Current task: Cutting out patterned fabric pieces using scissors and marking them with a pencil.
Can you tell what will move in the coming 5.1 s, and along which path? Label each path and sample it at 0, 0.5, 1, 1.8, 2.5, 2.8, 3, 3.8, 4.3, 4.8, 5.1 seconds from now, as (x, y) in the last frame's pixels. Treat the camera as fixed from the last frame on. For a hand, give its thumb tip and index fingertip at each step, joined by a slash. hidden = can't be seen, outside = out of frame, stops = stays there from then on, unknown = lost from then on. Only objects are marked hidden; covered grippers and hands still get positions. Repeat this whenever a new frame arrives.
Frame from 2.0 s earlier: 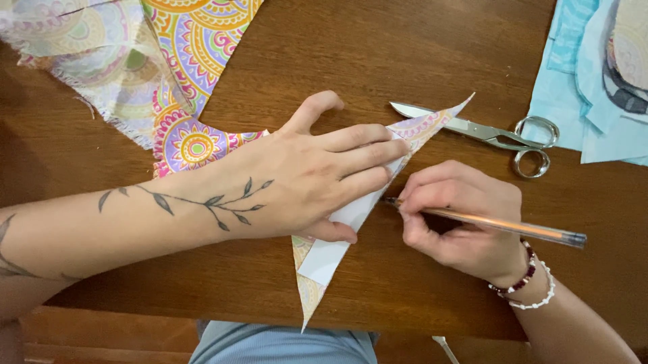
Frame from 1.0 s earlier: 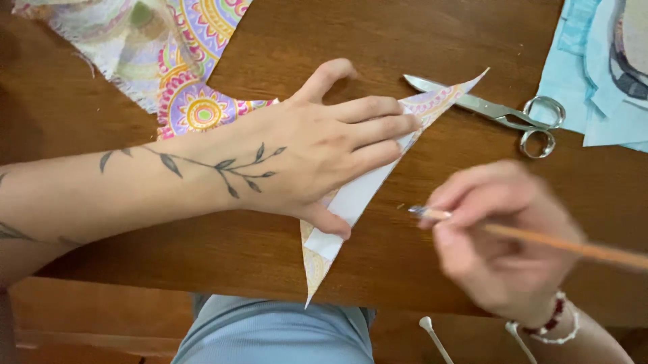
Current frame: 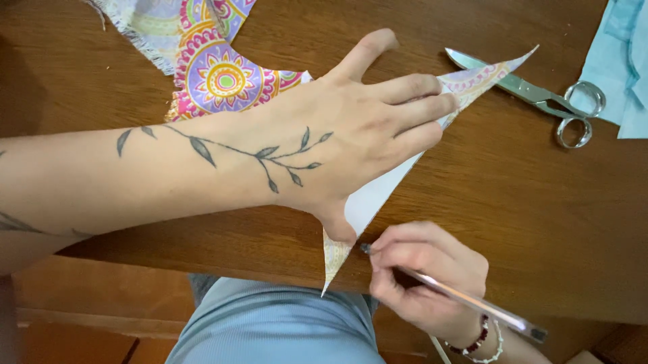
orange pen with clear barrel: (456, 293) (458, 291) (473, 287) (437, 313) (417, 318) (403, 320) (394, 317) (388, 308) (398, 301) (397, 300) (449, 313)
left hand: (340, 246)/(426, 128) (346, 244)/(421, 130) (345, 242)/(423, 128) (343, 238)/(431, 120) (351, 237)/(428, 120) (345, 232)/(431, 124) (348, 229)/(434, 121) (351, 232)/(434, 125) (354, 225)/(432, 124) (355, 221)/(433, 124) (347, 237)/(438, 120)
right hand: (377, 257)/(375, 265) (382, 251)/(381, 263) (387, 244)/(393, 255) (370, 260)/(368, 274) (362, 255)/(361, 272) (348, 258)/(349, 271) (336, 260)/(342, 266) (333, 258)/(336, 260) (338, 252)/(341, 254) (338, 250)/(342, 254) (388, 267)/(394, 259)

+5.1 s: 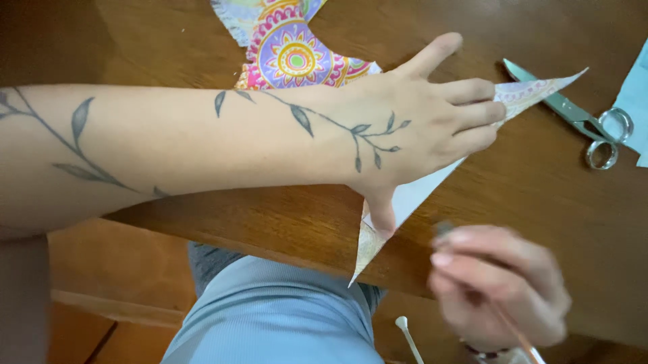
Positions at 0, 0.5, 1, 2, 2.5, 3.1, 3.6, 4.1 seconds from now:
orange pen with clear barrel: (498, 311) (508, 205) (547, 185) (508, 328) (523, 301) (600, 201) outside (570, 109)
white paper template strip: (425, 184) (427, 176) (485, 140) (427, 196) (412, 203) (407, 191) stops
pointed paisley fabric scrap: (326, 67) (325, 62) (442, 110) (452, 153) (449, 172) (433, 168) (448, 173) (448, 173)
left hand: (376, 234)/(484, 129) (367, 230)/(492, 127) (445, 199)/(458, 197) (418, 210)/(418, 170) (431, 268)/(423, 171) (415, 262)/(420, 151) (413, 261)/(416, 159) (412, 261)/(410, 153)
right hand: (435, 263)/(440, 257) (491, 167)/(469, 144) (556, 136)/(521, 116) (478, 283)/(465, 264) (492, 278)/(459, 251) (605, 140)/(646, 101) (554, 165)/(590, 154) (460, 103)/(472, 102)

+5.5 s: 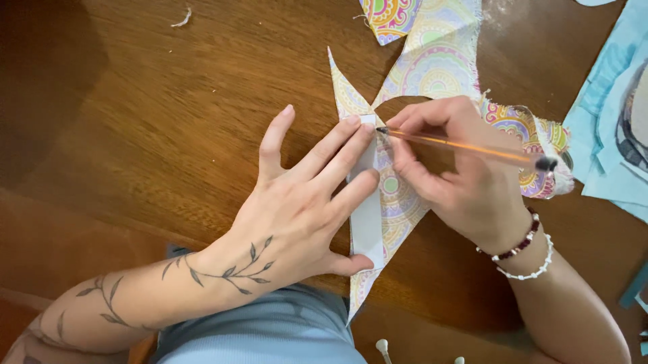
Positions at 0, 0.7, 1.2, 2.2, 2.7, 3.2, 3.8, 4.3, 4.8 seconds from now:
orange pen with clear barrel: (464, 148) (458, 197) (454, 230) (446, 302) (452, 336) (466, 352) outside outside outside
white paper template strip: (367, 207) (367, 207) (367, 207) (367, 207) (367, 207) (372, 209) (419, 244) (581, 243) (587, 225)
left hand: (365, 262)/(363, 179) (367, 262)/(369, 172) (365, 261)/(368, 172) (367, 260)/(370, 172) (367, 263)/(371, 174) (375, 300)/(400, 174) (362, 294)/(410, 183) (362, 275)/(396, 173) (372, 248)/(418, 172)
right hand: (395, 140)/(412, 127) (397, 175)/(399, 172) (399, 203)/(397, 203) (400, 261)/(397, 260) (401, 289)/(399, 287) (408, 291)/(393, 269) (466, 326)/(450, 317) (607, 271)/(635, 275) outside

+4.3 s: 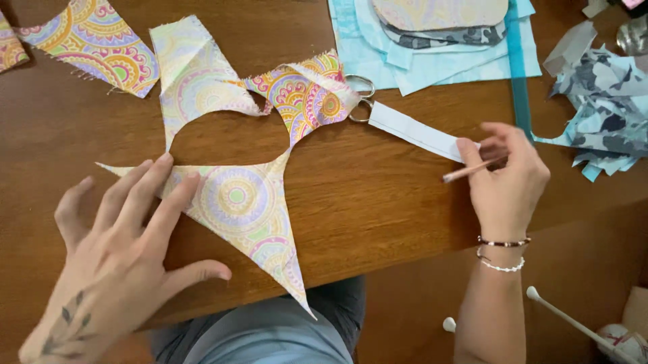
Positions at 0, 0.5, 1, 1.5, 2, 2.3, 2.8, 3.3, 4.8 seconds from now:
orange pen with clear barrel: (481, 166) (450, 90) (439, 80) (427, 69) (414, 56) stops
white paper template strip: (420, 133) (408, 119) stops
pointed paisley fabric scrap: (241, 195) (260, 192) (232, 137) (155, 77) (125, 58) (160, 94) (149, 100) (147, 95) (179, 119)
silver metal scissors: (349, 97) (349, 97) (340, 83) (391, 55) (283, 153) (284, 157) (293, 153) (301, 150) (292, 152)
left hand: (230, 274)/(190, 180) (257, 247)/(240, 166) (229, 146)/(228, 151) (143, 68)/(184, 46) (118, 60)/(123, 41) (154, 95)/(187, 86) (142, 102)/(172, 61) (131, 93)/(167, 65) (173, 124)/(212, 101)
right hand: (462, 140)/(482, 129) (466, 92)/(456, 75) (358, 97)/(347, 73) (334, 146)/(357, 135) (290, 192)/(317, 196) (285, 212)/(308, 196) (293, 222)/(320, 198) (299, 222)/(327, 197) (296, 227)/(320, 204)

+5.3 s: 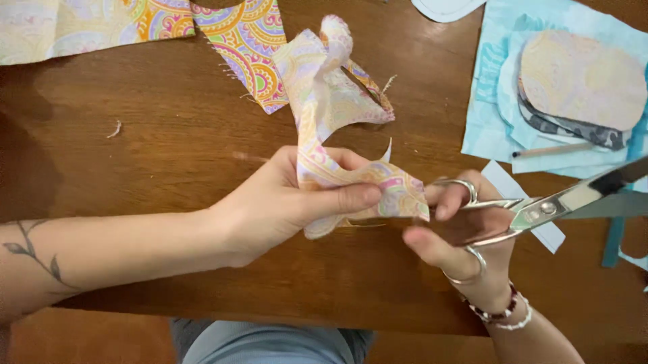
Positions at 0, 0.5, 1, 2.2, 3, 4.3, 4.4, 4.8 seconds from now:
pointed paisley fabric scrap: (339, 172) (360, 229) (331, 146) (310, 98) (324, 172) (323, 176) (325, 175) (334, 185)
silver metal scissors: (542, 210) (549, 187) (459, 174) (384, 217) (409, 228) (404, 232) (404, 233) (416, 245)
left hand: (377, 196)/(383, 190) (342, 292)/(306, 184) (356, 188)/(389, 114) (359, 115)/(362, 85) (398, 186)/(383, 163) (394, 202)/(380, 174) (393, 200)/(379, 176) (408, 219)/(392, 206)
right hand: (410, 235)/(446, 219) (416, 235)/(447, 220) (456, 275)/(415, 211) (377, 310)/(359, 243) (388, 327)/(385, 284) (365, 311)/(382, 290) (365, 311)/(379, 291) (385, 338)/(389, 305)

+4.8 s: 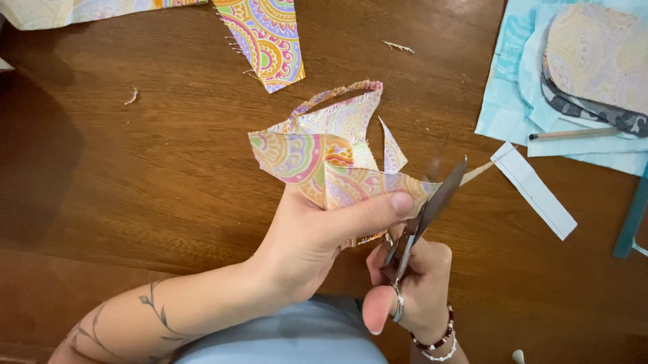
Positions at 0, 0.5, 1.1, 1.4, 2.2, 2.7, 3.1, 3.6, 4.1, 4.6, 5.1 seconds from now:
pointed paisley fabric scrap: (334, 167) (334, 167) (328, 162) (333, 163) (330, 162) (356, 158) (363, 153) (366, 149) (365, 144) (360, 139) (358, 131)
silver metal scissors: (415, 227) (408, 225) (403, 225) (402, 227) (413, 270) (412, 265) (410, 264) (407, 260) (404, 257) (399, 251) (401, 242)
left hand: (405, 202)/(390, 189) (406, 210)/(392, 210) (395, 181)/(367, 180) (398, 182)/(373, 182) (372, 218)/(350, 210) (377, 224)/(366, 210) (384, 220)/(374, 204) (379, 219)/(400, 179) (377, 210)/(395, 186) (371, 199)/(393, 172) (381, 199)/(390, 170)
right hand: (378, 312)/(386, 283) (373, 304)/(381, 280) (362, 300)/(374, 278) (361, 298)/(370, 271) outside/(436, 306) (418, 357)/(429, 308) (408, 347)/(422, 306) (400, 344)/(419, 303) (395, 332)/(413, 298) (381, 322)/(408, 294) (373, 313)/(404, 294)

